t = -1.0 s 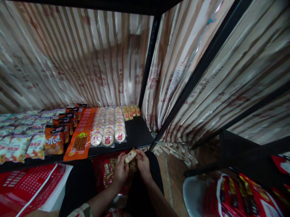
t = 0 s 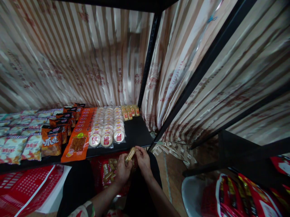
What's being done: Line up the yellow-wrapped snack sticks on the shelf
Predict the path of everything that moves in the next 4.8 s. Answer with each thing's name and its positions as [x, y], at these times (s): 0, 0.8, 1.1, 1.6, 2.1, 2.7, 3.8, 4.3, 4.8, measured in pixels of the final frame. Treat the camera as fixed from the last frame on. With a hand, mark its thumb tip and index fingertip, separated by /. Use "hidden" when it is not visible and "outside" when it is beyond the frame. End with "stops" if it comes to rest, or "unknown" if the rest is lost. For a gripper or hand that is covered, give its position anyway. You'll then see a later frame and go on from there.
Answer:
yellow-wrapped snack stick: [130, 155] [132, 155] [132, 155] [132, 156] [131, 158] [134, 145] [137, 126] [138, 119] [138, 115]
left hand: [130, 160]/[129, 156] [131, 156]/[130, 159] [131, 154]/[129, 159] [130, 153]/[129, 160] [132, 154]/[129, 159] [134, 141]/[132, 147] [135, 132]/[137, 128] [138, 125]/[139, 122] [138, 122]/[137, 118]
right hand: [137, 150]/[135, 148] [139, 153]/[135, 149] [139, 155]/[135, 148] [138, 158]/[133, 150] [134, 163]/[131, 151] [135, 150]/[135, 144] [139, 132]/[138, 127] [139, 124]/[139, 121] [139, 120]/[138, 118]

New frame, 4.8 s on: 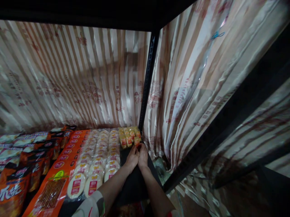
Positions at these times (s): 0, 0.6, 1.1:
right hand: [139, 149]/[138, 146] [137, 145]/[137, 142] [138, 147]/[137, 140]

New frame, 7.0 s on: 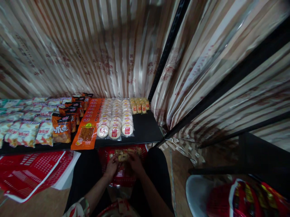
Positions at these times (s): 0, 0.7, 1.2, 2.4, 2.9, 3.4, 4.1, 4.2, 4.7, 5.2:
yellow-wrapped snack stick: [123, 157] [131, 156] [136, 156] [138, 154] [139, 155] [140, 153] [140, 150] [141, 150] [143, 145] [149, 136]
right hand: [128, 158]/[126, 153] [135, 153]/[134, 149] [140, 151]/[139, 150] [144, 145]/[143, 150] [142, 148]/[142, 151] [144, 147]/[145, 151] [148, 150]/[147, 146] [148, 150]/[146, 145] [145, 150]/[143, 142] [149, 140]/[149, 134]

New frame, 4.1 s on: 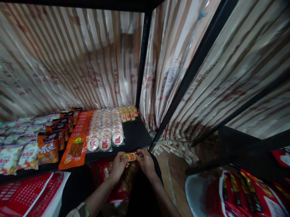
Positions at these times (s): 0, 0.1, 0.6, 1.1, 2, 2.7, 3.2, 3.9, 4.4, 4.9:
yellow-wrapped snack stick: [130, 157] [131, 157] [132, 151] [138, 142] [138, 129] [138, 119] [137, 116] [136, 113] stops
left hand: [128, 157]/[126, 155] [128, 156]/[127, 155] [129, 149]/[129, 147] [136, 139]/[135, 137] [137, 128]/[138, 126] [136, 122]/[137, 122] [136, 120]/[136, 118] stops
right hand: [138, 156]/[137, 152] [138, 155]/[135, 151] [134, 157]/[132, 149] [137, 145]/[137, 140] [138, 132]/[139, 129] [138, 123]/[140, 120] [137, 120]/[140, 117] [136, 117]/[139, 114] stops

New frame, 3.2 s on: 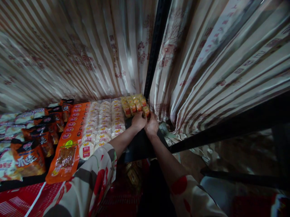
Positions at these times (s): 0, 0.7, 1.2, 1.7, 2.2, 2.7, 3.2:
yellow-wrapped snack stick: [146, 111] [145, 106] [146, 106] [144, 106] stops
right hand: [147, 117]/[150, 112] [145, 112]/[149, 106] [145, 111]/[150, 106] [145, 110]/[148, 105] [145, 110]/[147, 106] stops

